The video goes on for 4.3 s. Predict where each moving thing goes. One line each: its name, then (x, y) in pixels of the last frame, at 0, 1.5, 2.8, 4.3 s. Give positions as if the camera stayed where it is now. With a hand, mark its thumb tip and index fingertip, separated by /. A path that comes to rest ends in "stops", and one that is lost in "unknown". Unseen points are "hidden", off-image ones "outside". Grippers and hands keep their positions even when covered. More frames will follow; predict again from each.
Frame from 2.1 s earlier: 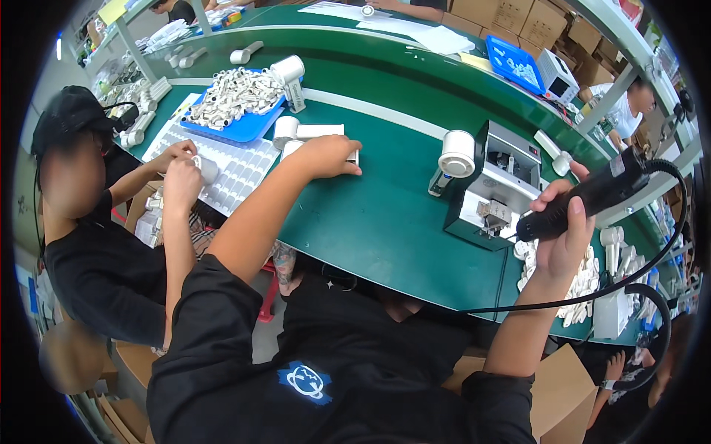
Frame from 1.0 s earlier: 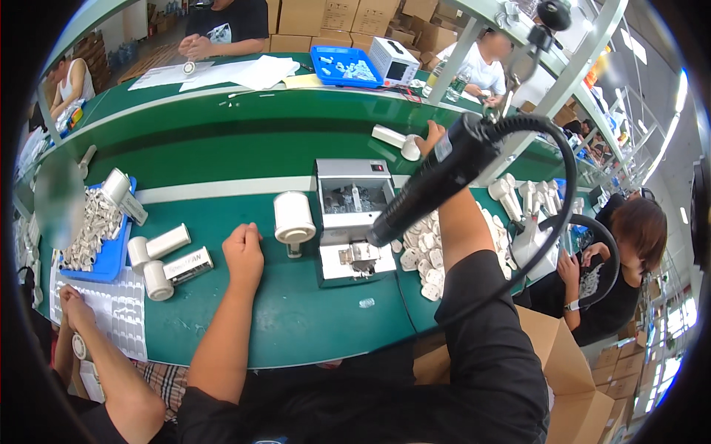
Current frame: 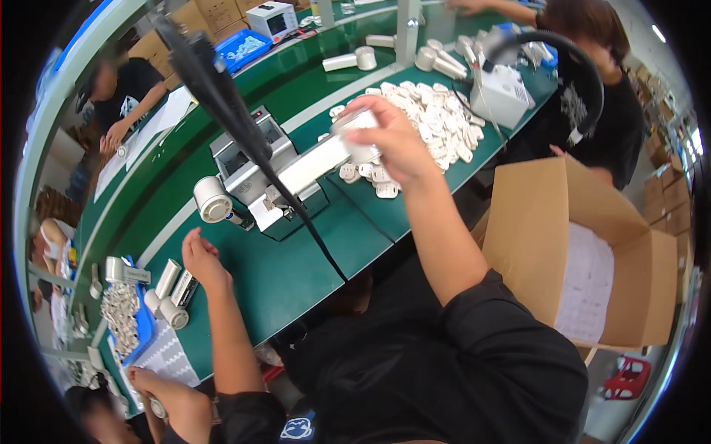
black electric screwdriver: (217, 89) (217, 89) (249, 128) (244, 138)
white handheld fan: (325, 153) (280, 241) (261, 264) (268, 259)
white plastic end cap: hidden (299, 200) (266, 246) (270, 244)
left hand: (197, 234)/(203, 229) (304, 246)/(269, 218) (274, 257)/(262, 226) (284, 254)/(270, 224)
right hand: (354, 137)/(353, 110) (298, 196)/(286, 182) (234, 145)/(243, 116) (240, 148)/(238, 118)

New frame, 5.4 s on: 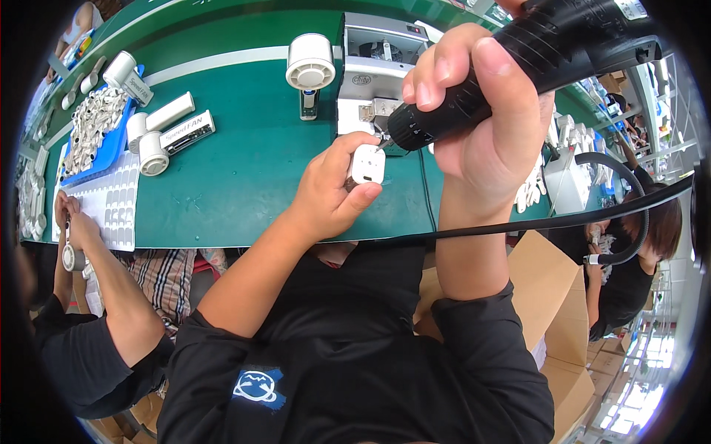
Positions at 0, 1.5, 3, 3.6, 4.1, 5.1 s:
black electric screwdriver: (522, 67) (499, 86) (531, 112) (532, 49) (475, 18) (469, 12)
white handheld fan: (361, 174) (363, 171) (314, 173) (197, 153) (199, 154) (194, 165)
white handheld fan: (510, 67) (510, 67) (510, 67) (510, 67) (510, 67) (390, 29)
white plastic end cap: (368, 164) (382, 176) (355, 179) hidden hidden hidden
left hand: (381, 186)/(371, 140) (400, 202)/(385, 148) (356, 204)/(354, 147) (229, 155)/(218, 130) (234, 156)/(224, 127) (290, 117)/(295, 120)
right hand: (504, 53)/outside (561, 95)/outside (576, 129)/(545, 34) (444, 84)/(456, 24) (393, 91)/(408, 53) (401, 37)/(406, 22)

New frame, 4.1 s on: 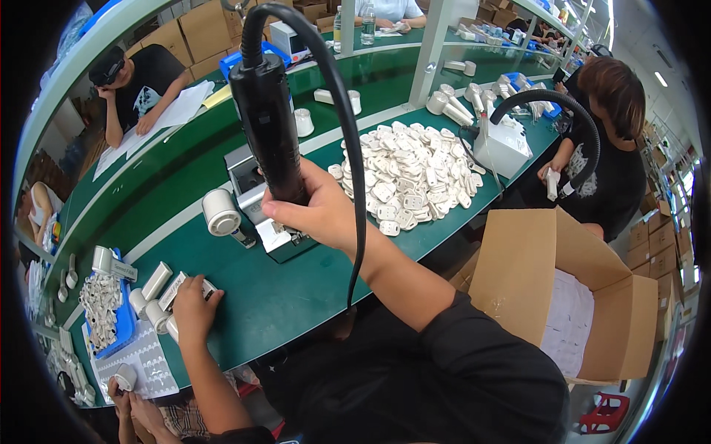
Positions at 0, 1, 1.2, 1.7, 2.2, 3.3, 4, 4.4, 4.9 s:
black electric screwdriver: (272, 128) (264, 129) (264, 129) (264, 129) (264, 129) (264, 129) (264, 129) (264, 129) (217, 137)
white handheld fan: (302, 120) (285, 123) (296, 112) (385, 199) (287, 304) (267, 285) (264, 290) stops
left hand: (218, 296)/(200, 277) (240, 249)/(245, 249) (243, 249)/(246, 247) (278, 263)/(280, 267) (285, 340)/(256, 303) (284, 289)/(255, 261) (261, 291)/(238, 255) (239, 291)/(235, 254) (241, 298)/(234, 260)
right hand: (268, 213)/(266, 174) (294, 126)/(290, 110) (309, 110)/(306, 92) (399, 192)/(388, 154) (310, 280)/(293, 258) (349, 151)/(343, 149) (257, 273)/(260, 260) (271, 246)/(277, 238) (214, 185)/(221, 122)

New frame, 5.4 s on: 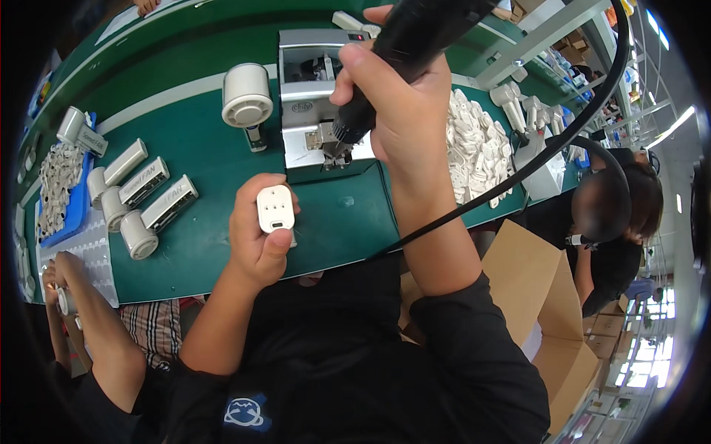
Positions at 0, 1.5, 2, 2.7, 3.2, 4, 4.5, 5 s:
black electric screwdriver: (405, 50) (456, 123) (449, 119) (431, 61) (412, 70) (375, 95) (494, 116) (453, 90)
white handheld fan: (277, 216) (292, 211) (295, 210) (277, 214) (277, 213) (280, 212) (184, 222) (122, 116)
white plastic end cap: (274, 208) (313, 203) (315, 203) (286, 206) (285, 205) (305, 202) (256, 179) hidden
left hand: (284, 235)/(275, 173) (333, 226)/(312, 176) (336, 226)/(314, 176) (310, 231)/(293, 177) (306, 230)/(288, 175) (325, 225)/(306, 174) (277, 211)/(238, 134) (174, 91)/(164, 79)
right hand: (345, 53)/(372, 22) (526, 115)/outside (520, 112)/outside (384, 52)/(401, 16) (352, 92)/(367, 51) (423, 88)/outside (558, 115)/(506, 11) (420, 110)/(415, 35)

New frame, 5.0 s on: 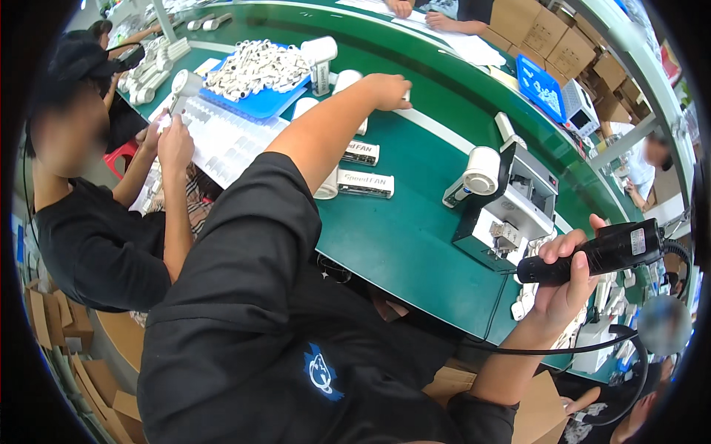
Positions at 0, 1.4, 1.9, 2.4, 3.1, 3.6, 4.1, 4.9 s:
black electric screwdriver: (594, 253) (593, 201) (593, 201) (593, 201) (593, 201) (593, 201) (590, 180) (570, 224)
white handheld fan: (509, 132) (509, 132) (505, 128) (522, 92) (492, 270) (522, 287) (531, 292) (495, 265)
white plastic end cap: hidden hidden hidden (522, 289) (491, 253) (468, 248) (467, 249) (471, 254)
left hand: (408, 108)/(404, 91) (465, 117)/(489, 110) (470, 107)/(480, 104) (484, 70)/(472, 47) (476, 278)/(483, 243) (470, 264)/(476, 229) (468, 265)/(476, 229) (473, 275)/(480, 235)
right hand: (581, 255)/(593, 213) (511, 293)/(522, 279) (504, 288)/(516, 274) (516, 290)/(525, 292) (497, 247)/(503, 241) (476, 241)/(490, 238) (565, 183)/(584, 175) (541, 216)/(557, 201)

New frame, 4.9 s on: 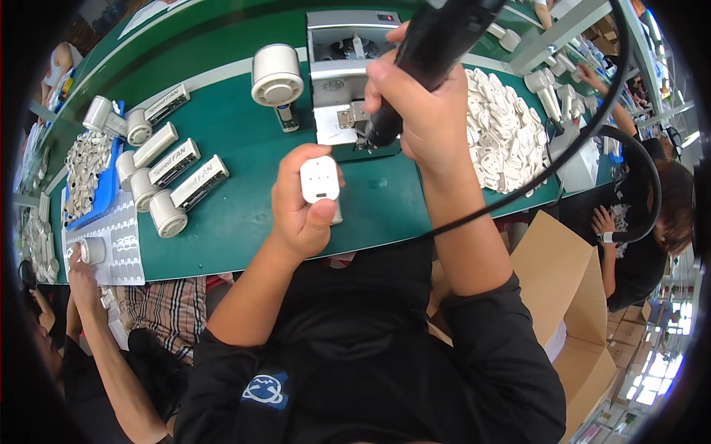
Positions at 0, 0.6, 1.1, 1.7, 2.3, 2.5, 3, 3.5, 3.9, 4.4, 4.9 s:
black electric screwdriver: (431, 50) (479, 78) (471, 72) (434, 44) (436, 50) (429, 54) (425, 47) (485, 54) (495, 47) (478, 60) (494, 72)
white handheld fan: (324, 193) (353, 185) (356, 186) (330, 188) (327, 190) (328, 190) (328, 189) (345, 185) (347, 187) (353, 188) (358, 189)
white plastic end cap: (320, 179) (357, 177) (359, 178) (331, 178) (327, 179) (326, 179) (328, 178) (349, 176) (352, 178) (359, 181) (362, 181)
left hand: (333, 206)/(323, 145) (377, 199)/(356, 147) (378, 201)/(357, 146) (350, 203)/(334, 148) (342, 206)/(328, 146) (339, 206)/(327, 144) (346, 201)/(331, 145) (368, 196)/(348, 146) (371, 199)/(352, 148) (378, 202)/(360, 150) (381, 205)/(364, 151)
right hand: (372, 70)/(388, 34) (504, 28)/outside (511, 40)/outside (382, 47)/(402, 31) (379, 53)/(400, 28) (374, 62)/(393, 32) (374, 73)/(388, 37) outside (496, 0)/outside (492, 12)/outside (533, 41)/outside

